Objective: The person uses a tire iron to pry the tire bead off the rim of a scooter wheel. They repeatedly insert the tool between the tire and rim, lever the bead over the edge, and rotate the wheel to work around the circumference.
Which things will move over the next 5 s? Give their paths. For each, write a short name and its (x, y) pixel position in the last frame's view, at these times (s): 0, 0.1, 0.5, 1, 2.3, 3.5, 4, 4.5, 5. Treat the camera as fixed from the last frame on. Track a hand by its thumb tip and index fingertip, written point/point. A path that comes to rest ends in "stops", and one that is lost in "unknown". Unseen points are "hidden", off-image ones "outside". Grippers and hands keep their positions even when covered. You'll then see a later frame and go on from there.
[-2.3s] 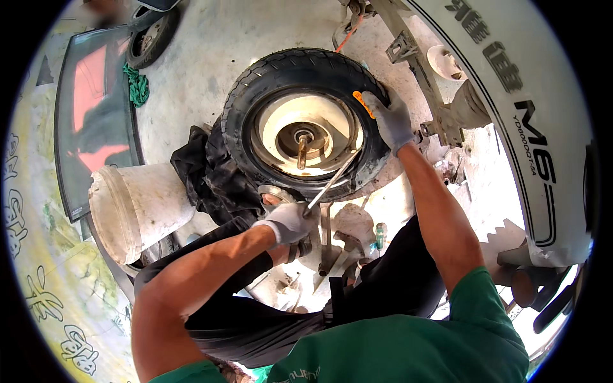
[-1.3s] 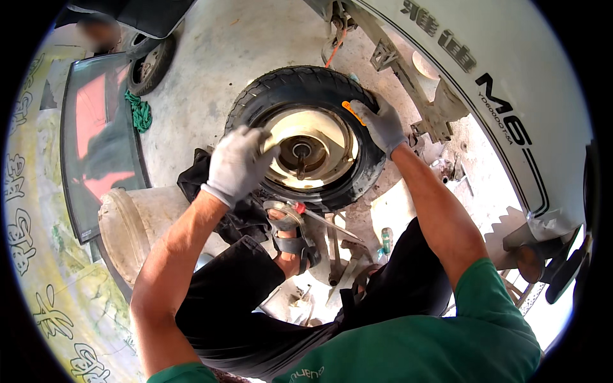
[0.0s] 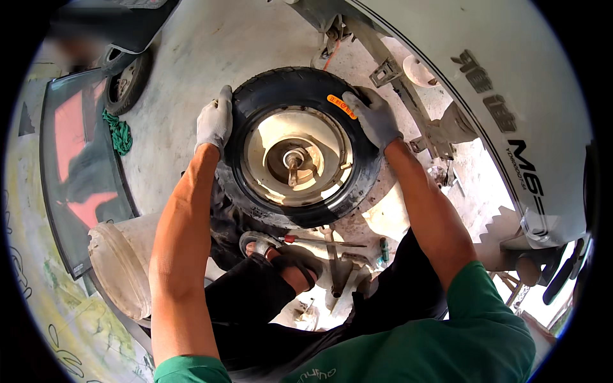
scooter wheel with black tire and cream hub: (297, 152) (297, 152) (292, 158) (289, 152) (288, 158) stops
metal tire iron with red handle: (324, 242) (324, 242) (324, 242) (324, 242) (324, 242) (327, 243) (327, 237) (232, 273) (267, 217)
left hand: (225, 85)/(226, 106) (225, 87)/(226, 106) (210, 111)/(216, 121) (200, 149)/(216, 146) (202, 145)/(213, 147) (315, 240)/(311, 232) (312, 242)/(310, 236) (217, 278)/(212, 269) (235, 250)/(238, 236)
right hand: (345, 96)/(350, 91) (346, 98)/(352, 93) (359, 151)/(370, 142) (326, 102)/(342, 96) (294, 105)/(321, 77) (317, 116)/(334, 95) (317, 117)/(334, 94) (319, 110)/(332, 96) (315, 115)/(331, 95)

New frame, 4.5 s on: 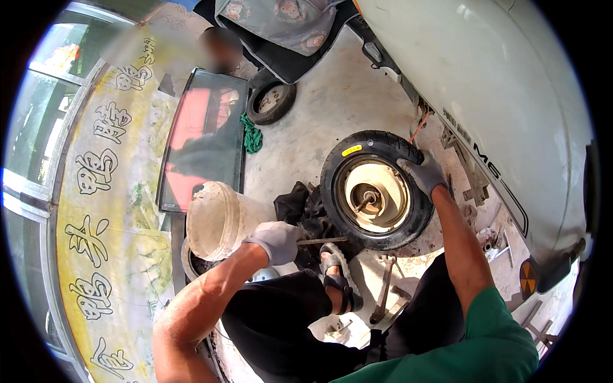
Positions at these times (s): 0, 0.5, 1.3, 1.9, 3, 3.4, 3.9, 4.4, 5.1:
metal tire iron with red handle: (308, 242) (348, 212) (368, 214) (374, 216) (391, 168) (397, 147) (393, 142) (330, 173) (343, 198)
left hand: (295, 245)/(293, 242) (317, 230)/(323, 225) (347, 232)/(349, 224) (360, 230)/(358, 225) (428, 149)/(422, 148) (408, 120)/(406, 127) (405, 116)/(406, 121) (294, 188)/(296, 195) (329, 223)/(334, 224)
right hand: (400, 161)/(412, 156) (396, 164)/(412, 156) (408, 166)/(412, 159) (409, 166)/(414, 160) (412, 172)/(417, 160) (407, 182)/(422, 161) (411, 192)/(428, 166) (406, 186)/(421, 164) (408, 187)/(425, 163)

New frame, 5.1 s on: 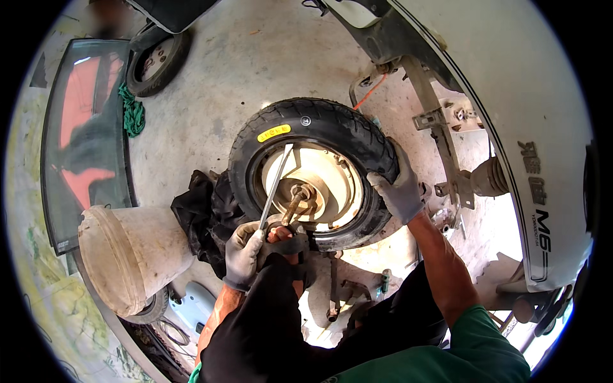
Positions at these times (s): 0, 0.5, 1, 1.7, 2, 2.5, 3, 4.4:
metal tire iron with red handle: (272, 193) (280, 191) (259, 202) (236, 136) (240, 113) (233, 106) (218, 136) (260, 212)
left hand: (258, 230)/(264, 227) (273, 224)/(280, 230) (234, 250)/(231, 217) (158, 79)/(185, 132) (192, 30)/(193, 78) (209, 26)/(204, 80) (150, 102)/(168, 124) (258, 241)/(263, 238)
right hand: (369, 175)/(387, 139) (370, 173)/(385, 139) (368, 173)/(387, 136) (368, 171)/(388, 137) (368, 172)/(389, 136) (315, 119)/(340, 91) (313, 134)/(341, 92) (314, 129)/(341, 87)

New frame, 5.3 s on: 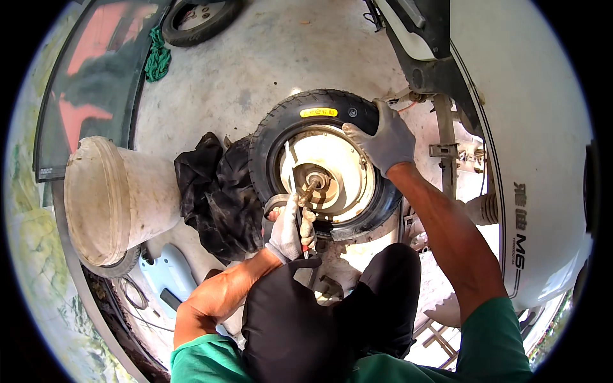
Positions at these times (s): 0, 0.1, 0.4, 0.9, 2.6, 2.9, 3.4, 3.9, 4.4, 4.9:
metal tire iron with red handle: (294, 190) (294, 190) (291, 190) (287, 187) (240, 115) (242, 114) (238, 132) (219, 149) (221, 162) (221, 162)
left hand: (290, 195)/(312, 215) (290, 197)/(314, 214) (280, 205)/(311, 210) (282, 185)/(301, 205) (220, 111)/(206, 112) (225, 111)/(211, 109) (227, 133)/(220, 135) (213, 153)/(210, 159) (318, 125)/(314, 95) (319, 121)/(310, 92)
right hand: (347, 129)/(378, 101) (349, 129)/(380, 104) (345, 128)/(377, 101) (344, 129)/(378, 100) (347, 129)/(380, 106) (348, 128)/(380, 107) (355, 127)/(381, 109) (352, 126)/(379, 108) (353, 128)/(379, 109) (364, 128)/(388, 111)

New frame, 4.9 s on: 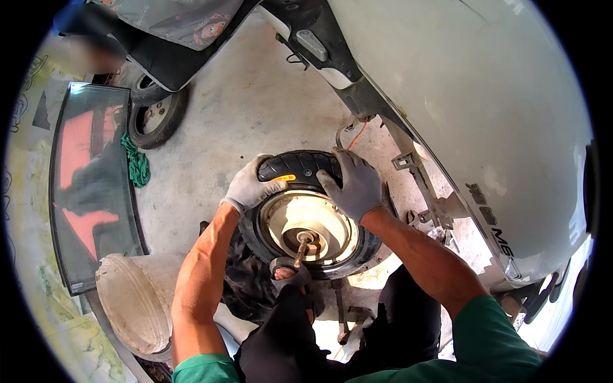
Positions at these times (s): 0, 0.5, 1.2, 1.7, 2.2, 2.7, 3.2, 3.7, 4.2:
scooter wheel with black tire and cream hub: (308, 220) (309, 222) (310, 220) (310, 218) (322, 219) (319, 222) stops
metal tire iron with red handle: (225, 243) (225, 243) (225, 243) (225, 243) (225, 243) (225, 243) (225, 243) (232, 253) (216, 252)
left hand: (285, 185)/(270, 160) (285, 187)/(270, 162) (283, 184)/(267, 159) (268, 186)/(249, 173) (274, 241)/(267, 235) (274, 252)/(275, 246) (237, 262)/(236, 252) (231, 254)/(231, 244) (213, 253)/(211, 250)
right hand: (324, 177)/(341, 149) (351, 195)/(375, 172) (358, 217)/(381, 201) (352, 201)/(370, 186) (314, 186)/(318, 144) (304, 187)/(306, 148) (297, 188)/(301, 151) stops

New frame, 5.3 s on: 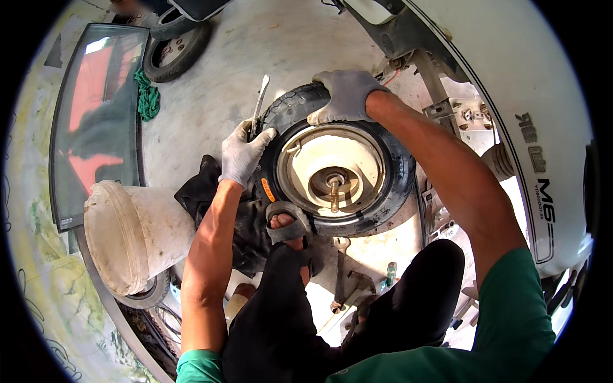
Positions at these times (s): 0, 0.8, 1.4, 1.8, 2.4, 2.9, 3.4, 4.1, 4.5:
metal tire iron with red handle: (257, 113) (306, 158) (326, 155) (340, 161) (327, 166) (400, 176) (427, 169) (411, 180) (411, 192)
left hand: (270, 130)/(261, 124) (304, 167)/(301, 159) (329, 161)/(323, 156) (341, 174)/(335, 167) (294, 181)/(303, 172) (457, 268)/(453, 250) (497, 237)/(493, 224) (451, 253)/(445, 229) (438, 264)/(434, 238)
right hand: (317, 119)/(325, 78) (334, 122)/(346, 82) (333, 123)/(345, 83) (335, 121)/(345, 85) (335, 123)/(344, 86) (339, 124)/(346, 85) (336, 115)/(345, 78) (364, 131)/(387, 105) (364, 132)/(387, 104)

